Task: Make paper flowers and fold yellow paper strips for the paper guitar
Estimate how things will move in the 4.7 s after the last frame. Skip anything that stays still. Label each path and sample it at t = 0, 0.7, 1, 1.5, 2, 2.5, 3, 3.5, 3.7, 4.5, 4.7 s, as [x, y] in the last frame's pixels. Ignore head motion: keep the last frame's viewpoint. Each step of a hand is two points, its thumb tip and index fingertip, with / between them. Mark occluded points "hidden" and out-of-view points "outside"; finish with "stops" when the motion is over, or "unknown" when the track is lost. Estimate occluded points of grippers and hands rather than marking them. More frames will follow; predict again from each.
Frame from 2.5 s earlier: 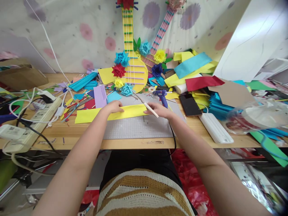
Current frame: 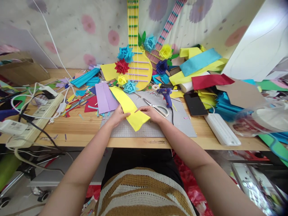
long yellow paper strip: [130, 109] [122, 103] [122, 103] [123, 104] [125, 104] [127, 104] [125, 97] [120, 96] [121, 98] [118, 97] [118, 97]
left hand: [133, 114]/[130, 104] [131, 114]/[131, 107] [131, 115]/[131, 106] [127, 106]/[126, 102] [128, 107]/[127, 101] [130, 106]/[126, 98] [127, 99]/[124, 95] [122, 97]/[120, 92] [122, 97]/[120, 92] [118, 97]/[117, 92] [118, 97]/[117, 92]
right hand: [137, 113]/[137, 114] [136, 110]/[140, 115] [138, 109]/[139, 110] [135, 111]/[136, 112] [134, 111]/[137, 111] [133, 108]/[138, 110] [131, 103]/[134, 104] [130, 104]/[134, 104] [131, 102]/[135, 103] [132, 99]/[134, 102] [129, 102]/[131, 103]

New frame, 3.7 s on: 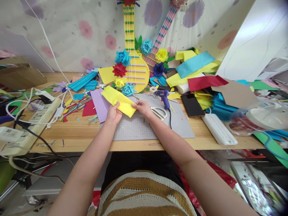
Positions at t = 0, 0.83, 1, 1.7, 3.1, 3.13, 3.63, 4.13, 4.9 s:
white-handled scissors: [156, 112] [156, 112] [156, 112] [156, 112] [155, 110] [155, 110] [151, 101] [150, 109] [150, 111]
long yellow paper strip: [119, 101] [117, 100] [117, 100] [114, 100] [119, 108] [120, 107] [116, 105] [115, 103] [118, 103]
left hand: [120, 100]/[118, 96] [116, 101]/[115, 95] [116, 100]/[116, 95] [113, 99]/[110, 94] [131, 102]/[130, 99] [131, 102]/[129, 99] [122, 96]/[119, 100] [121, 95]/[118, 98] unknown
right hand: [130, 105]/[134, 106] [130, 102]/[133, 104] [128, 105]/[130, 106] [131, 109]/[134, 108] [156, 114]/[157, 111] [155, 115]/[157, 111] [147, 108]/[151, 102] [145, 114]/[148, 106] [145, 104]/[142, 117]

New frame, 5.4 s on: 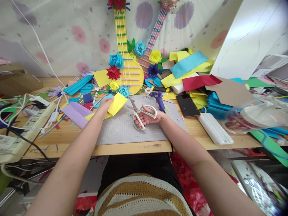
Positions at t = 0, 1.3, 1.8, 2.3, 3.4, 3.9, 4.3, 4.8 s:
long yellow paper strip: [114, 106] [115, 109] [115, 113] [116, 116] [118, 115] [117, 115] [119, 118] [119, 118]
left hand: [115, 97]/[114, 101] [116, 102]/[114, 105] [118, 102]/[115, 103] [122, 107]/[118, 105] [127, 110]/[125, 106] [127, 110]/[124, 107] [129, 113]/[127, 109] [129, 113]/[126, 109]
right hand: [141, 105]/[136, 119] [142, 103]/[134, 117] [145, 100]/[136, 114] [142, 110]/[140, 120] [145, 103]/[140, 117] stops

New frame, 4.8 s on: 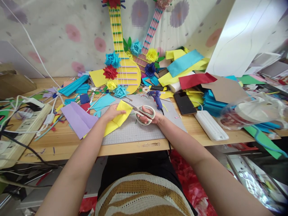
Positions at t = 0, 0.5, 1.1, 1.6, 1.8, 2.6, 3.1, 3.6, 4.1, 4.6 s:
white-handled scissors: [140, 112] [139, 111] [139, 111] [142, 106] [143, 107] [155, 111] stops
long yellow paper strip: [117, 118] [117, 118] [117, 119] [109, 126] [109, 126] [105, 122] [74, 92] [77, 111] [76, 112] [73, 111]
short yellow paper piece: hidden hidden hidden [125, 114] [125, 114] [129, 111] [132, 106] [131, 108] [134, 107] [131, 108]
lavender paper strip: [79, 119] [79, 119] [79, 119] [79, 119] [79, 119] [79, 119] [79, 119] [79, 119] [79, 119] [69, 122]
left hand: [127, 112]/[124, 109] [128, 113]/[125, 110] [128, 114]/[126, 110] [126, 109]/[123, 106] [124, 109]/[121, 105] [116, 116]/[116, 113] [75, 94]/[73, 92] [78, 110]/[66, 104] [132, 108]/[133, 103] [102, 112]/[102, 103]
right hand: [140, 105]/[138, 117] [141, 102]/[137, 118] [139, 103]/[138, 115] [139, 109]/[144, 110] [143, 110]/[147, 109] [136, 110]/[136, 107] [139, 107]/[138, 104] stops

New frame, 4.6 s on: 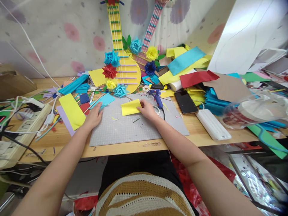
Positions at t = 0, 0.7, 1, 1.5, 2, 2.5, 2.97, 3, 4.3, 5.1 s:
white-handled scissors: [156, 110] [156, 110] [156, 110] [144, 107] [146, 101] [137, 104] [140, 103] [140, 103] [136, 108] [139, 113]
long yellow paper strip: [72, 111] [66, 110] stops
short yellow paper piece: [131, 107] [130, 108] [133, 107] [120, 102] [124, 109] [126, 108] [130, 105] [131, 105] [112, 101] [112, 103]
lavender paper strip: [67, 122] [67, 129] stops
left hand: [102, 111]/[102, 103] [123, 107]/[123, 100] [129, 108]/[128, 108] [117, 103]/[119, 102] [121, 106]/[121, 105] [125, 105]/[124, 104] [128, 106]/[123, 103] [129, 107]/[124, 103] [111, 102]/[109, 104] [112, 105]/[111, 103]
right hand: [138, 108]/[137, 105] [137, 109]/[137, 105] [139, 105]/[140, 102] [146, 111]/[149, 107] [144, 99]/[146, 101] [131, 110]/[138, 107] [136, 107]/[142, 104] [136, 107]/[142, 103] [133, 112]/[139, 109] [138, 107]/[136, 122]

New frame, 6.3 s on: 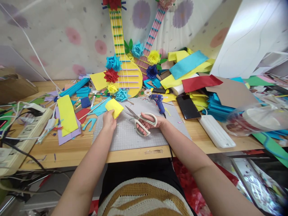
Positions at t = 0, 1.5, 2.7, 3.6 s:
white-handled scissors: [141, 120] [140, 115] stops
short yellow paper piece: [114, 108] [119, 105] [124, 107] [123, 109]
left hand: [114, 110]/[113, 107] [121, 108]/[118, 104] [126, 110]/[124, 106] [122, 108]/[120, 106]
right hand: [140, 112]/[138, 127] [141, 107]/[136, 121] [141, 105]/[137, 119] [141, 108]/[138, 122]

